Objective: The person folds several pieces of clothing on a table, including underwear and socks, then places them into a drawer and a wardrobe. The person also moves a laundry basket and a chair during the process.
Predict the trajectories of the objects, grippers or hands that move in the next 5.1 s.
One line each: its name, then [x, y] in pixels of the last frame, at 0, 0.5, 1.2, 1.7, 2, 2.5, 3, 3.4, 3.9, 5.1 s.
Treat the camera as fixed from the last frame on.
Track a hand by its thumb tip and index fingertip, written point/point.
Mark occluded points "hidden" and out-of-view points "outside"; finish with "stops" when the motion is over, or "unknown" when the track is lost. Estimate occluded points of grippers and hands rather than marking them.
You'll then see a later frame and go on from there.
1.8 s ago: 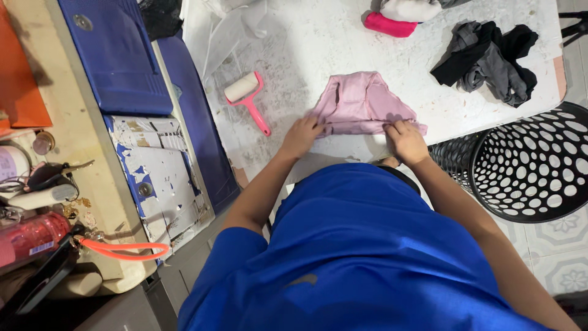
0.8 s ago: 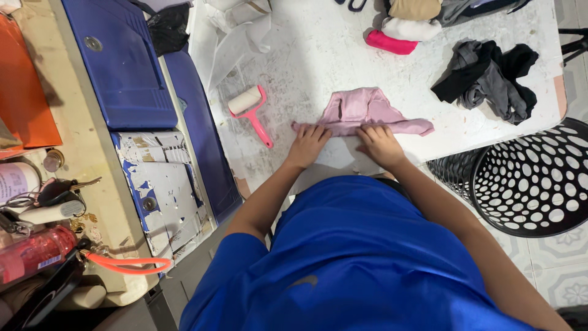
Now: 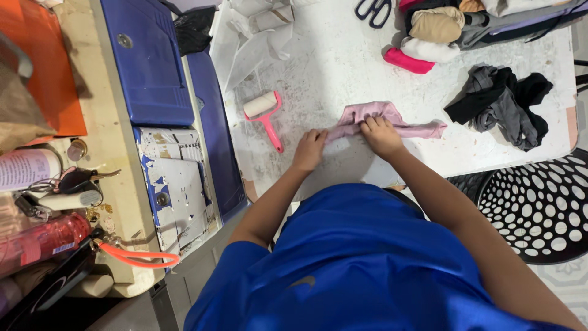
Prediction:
pink underwear: [369, 118] [378, 116] [582, 161] outside outside outside outside outside [536, 135] [450, 67]
gray underwear: [501, 109] [501, 109] [501, 109] [501, 109] [501, 109] [501, 109] [501, 109] [501, 109] [501, 109] [479, 109]
left hand: [323, 143]/[328, 129] [374, 136]/[369, 123] [525, 178]/[531, 169] [518, 136]/[533, 134] [563, 162]/[563, 158] [579, 173]/[587, 145] [509, 148]/[511, 144] [533, 198]/[542, 181] [462, 120]/[450, 122] [410, 92]/[418, 95]
right hand: [366, 134]/[364, 123] [377, 106]/[369, 105] [548, 121]/[529, 109] outside/[569, 116] outside/[571, 111] [576, 173]/outside [543, 200]/[551, 183] [573, 120]/[585, 120] [509, 148]/[499, 122] [488, 119]/[500, 117]

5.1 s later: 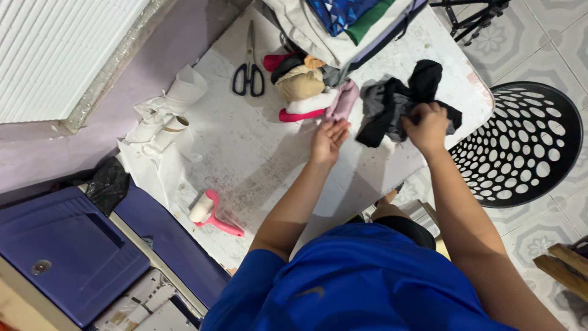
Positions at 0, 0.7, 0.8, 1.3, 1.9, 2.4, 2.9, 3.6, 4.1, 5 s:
pink underwear: [343, 101] [374, 63] stops
gray underwear: [393, 112] [441, 126] [452, 123] [580, 141] [500, 103] [490, 95] [471, 121] [384, 188] [360, 227] [297, 187]
left hand: [329, 122]/[338, 120] [403, 94]/[405, 89] [411, 86]/[417, 80] [480, 108]/[488, 74] [483, 70]/[484, 67] [386, 116]/[378, 84] [360, 139]/[371, 130] [294, 213]/[290, 207] [275, 232]/[272, 235] [273, 216]/[270, 213]
right hand: [404, 120]/[413, 115] [443, 133]/[440, 114] [452, 127]/[448, 120] [556, 124]/[544, 105] [502, 80]/[492, 87] [586, 64]/[558, 61] [546, 85]/[545, 82] [474, 121]/[455, 127] [403, 129]/[401, 123] [363, 168]/[359, 163]

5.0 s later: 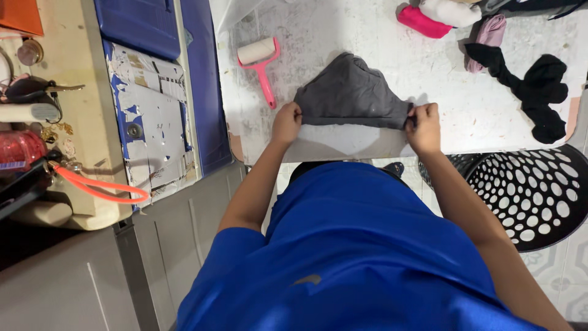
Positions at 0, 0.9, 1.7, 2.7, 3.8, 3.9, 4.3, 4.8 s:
gray underwear: [351, 95] [344, 88] [344, 80] [338, 94] [525, 156] [545, 163] [563, 182] [556, 187]
left hand: [299, 117]/[298, 111] [303, 103]/[303, 99] [301, 91]/[302, 84] [330, 104]/[318, 96] [478, 197]/[480, 185] [487, 198]/[485, 177] [562, 200]/[570, 182] [554, 161]/[548, 160]
right hand: [411, 123]/[413, 115] [385, 112]/[390, 108] [373, 99]/[374, 94] [350, 95]/[348, 92] outside outside [586, 176]/[571, 162] outside

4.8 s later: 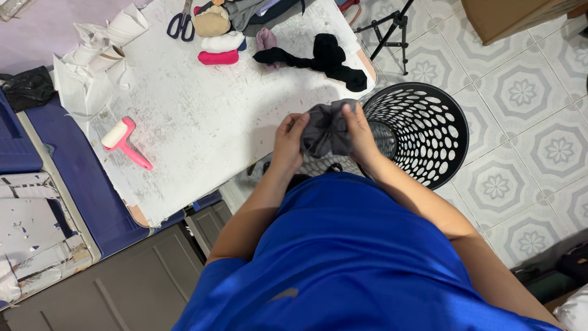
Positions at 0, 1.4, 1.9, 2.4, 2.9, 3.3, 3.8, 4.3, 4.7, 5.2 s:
gray underwear: [328, 130] [303, 129] [280, 112] [236, 128] [245, 96] [205, 66] [177, 17] [172, 11] stops
black sock: [283, 58] [283, 58] [283, 58] [283, 58] [283, 58] [283, 58] [283, 58] [283, 58] [269, 85] [290, 97]
black sock: [331, 57] [331, 57] [331, 57] [331, 57] [331, 57] [331, 57] [331, 57] [331, 57] [319, 87] [316, 121]
left hand: [308, 114]/[311, 115] [295, 134]/[295, 127] [270, 126]/[264, 118] [234, 129]/[235, 125] [219, 121]/[209, 115] [183, 76]/[184, 61] [175, 31]/[162, 9] [227, 88]/[225, 67] [240, 85]/[240, 77] [281, 81]/[282, 78]
right hand: [348, 108]/[340, 100] [300, 127]/[299, 116] [286, 106]/[284, 89] [237, 130]/[233, 119] [254, 94]/[253, 87] [214, 80]/[211, 87] [213, 80]/[218, 71] [241, 85]/[241, 83] [306, 93]/[312, 81] [318, 117]/[322, 106]

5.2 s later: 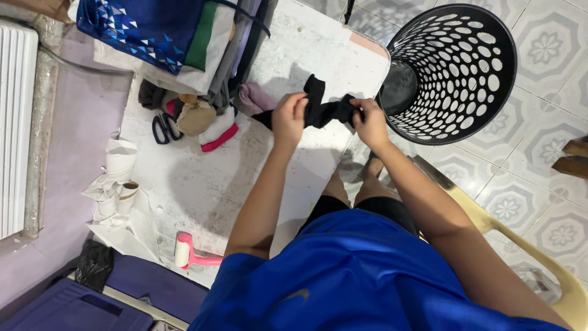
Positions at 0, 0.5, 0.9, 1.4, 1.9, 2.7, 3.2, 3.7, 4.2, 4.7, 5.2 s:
black sock: [311, 103] [311, 104] [300, 100] [318, 95] [294, 117] [220, 180] [262, 147] [276, 141] [309, 126] [302, 131] [306, 127]
black sock: [344, 110] [339, 111] [338, 97] [347, 80] [337, 86] [316, 109] [322, 122] [308, 139] [316, 125] [312, 130] [309, 127]
left hand: [304, 99]/[303, 95] [307, 110]/[301, 107] [300, 114]/[302, 106] [339, 94]/[330, 85] [263, 105]/[262, 105] [199, 189]/[192, 187] [302, 144]/[288, 129] [310, 157]/[307, 141] [294, 140]/[294, 131] [289, 142]/[279, 132] [313, 152]/[282, 133]
right hand: [354, 112]/[353, 99] [339, 125]/[345, 101] [348, 82]/[347, 87] [364, 79]/[355, 61] [382, 91]/[374, 87] [349, 88]/[350, 93] [332, 110]/[322, 118] [321, 129]/[315, 126] [319, 126]/[309, 120] [320, 140]/[312, 135] [318, 133]/[313, 120]

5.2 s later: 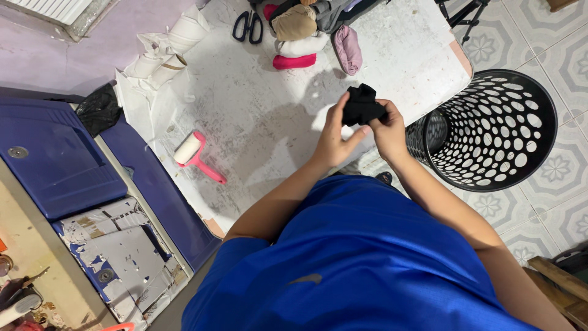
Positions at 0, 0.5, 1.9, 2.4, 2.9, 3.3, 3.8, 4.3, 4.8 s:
black sock: [362, 106] [352, 114] [354, 113] [350, 125] [352, 124] [308, 74] [323, 58] [323, 58] hidden
black sock: [364, 108] [353, 115] [356, 114] [351, 126] [352, 124] [309, 75] [323, 59] [323, 59] hidden
black perforated laundry basket: [489, 130] [489, 130] [489, 130] [489, 130] [489, 130] [489, 130] [466, 127] [462, 144] [481, 139]
left hand: [363, 130]/[343, 97] [342, 117]/[345, 110] [337, 117]/[339, 112] [334, 105]/[346, 111] [348, 118]/[345, 109] [296, 76]/[286, 75] [412, 126]/[415, 122] [408, 145]/[407, 146] [412, 135]/[403, 131]
right hand: [368, 118]/[371, 102] [358, 115]/[358, 110] [357, 119]/[359, 118] [362, 114]/[354, 114] [363, 101]/[357, 89] [381, 112]/[372, 112] [429, 170]/[426, 168] [472, 168]/[474, 165] [478, 161]/[485, 153]

